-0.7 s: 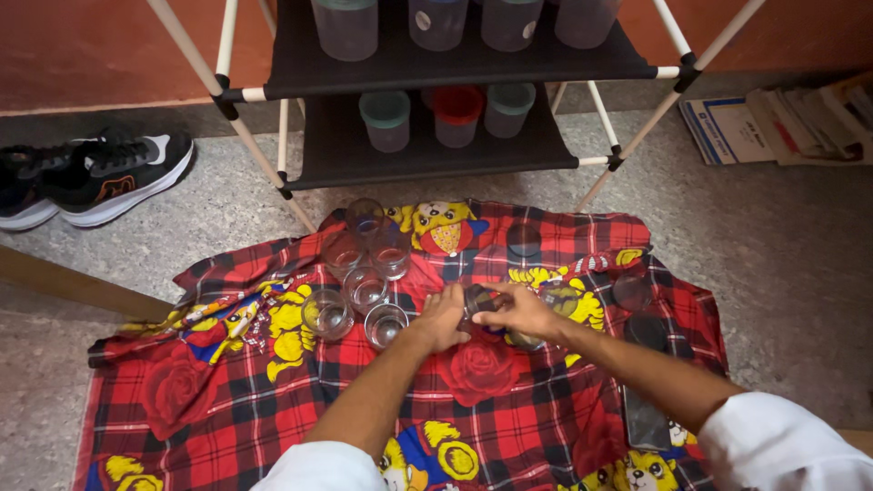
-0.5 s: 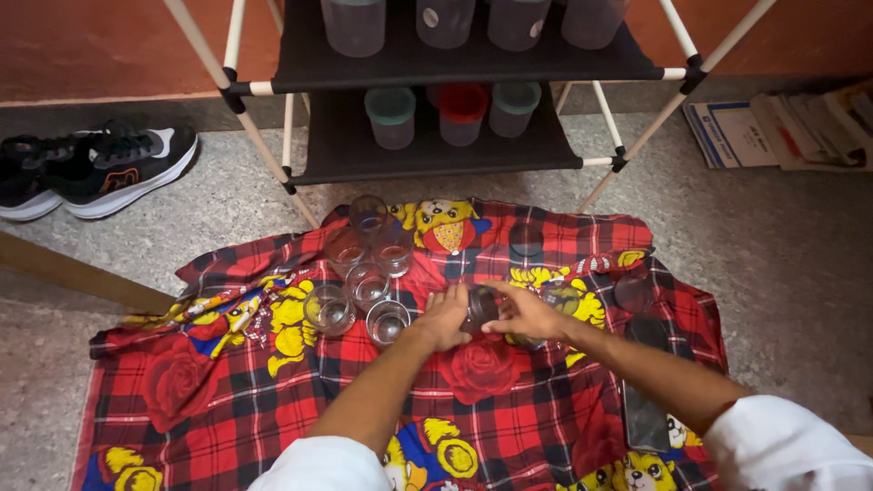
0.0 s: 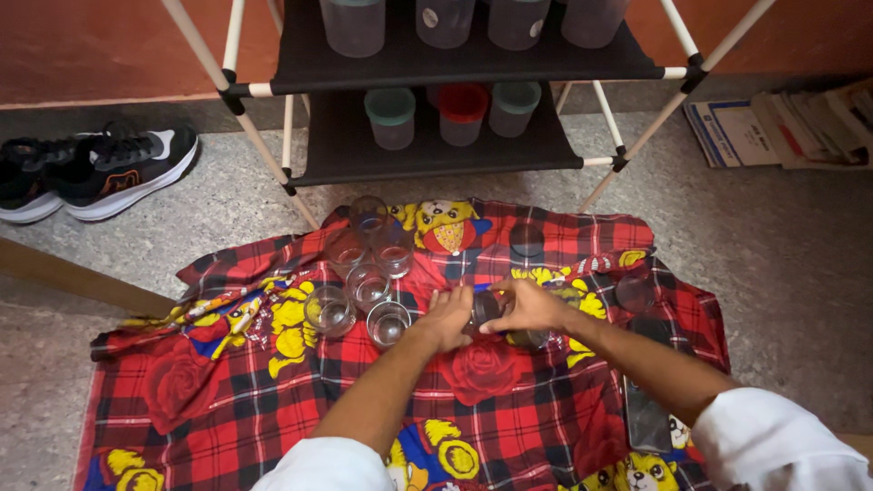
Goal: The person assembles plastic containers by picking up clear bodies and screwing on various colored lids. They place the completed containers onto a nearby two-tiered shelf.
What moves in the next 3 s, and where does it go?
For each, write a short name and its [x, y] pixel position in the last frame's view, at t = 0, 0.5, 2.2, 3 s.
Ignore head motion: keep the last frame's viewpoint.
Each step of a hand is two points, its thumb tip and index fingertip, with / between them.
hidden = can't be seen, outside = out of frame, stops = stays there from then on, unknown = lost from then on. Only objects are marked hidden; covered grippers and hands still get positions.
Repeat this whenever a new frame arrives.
clear plastic container with dark lid: [484, 311] [481, 305] outside hidden
left hand: [468, 344]/[469, 288] [467, 337]/[465, 289] outside [382, 339]/[411, 300]
right hand: [487, 331]/[487, 294] [477, 313]/[497, 313] [525, 255]/[521, 263] [562, 340]/[551, 306]

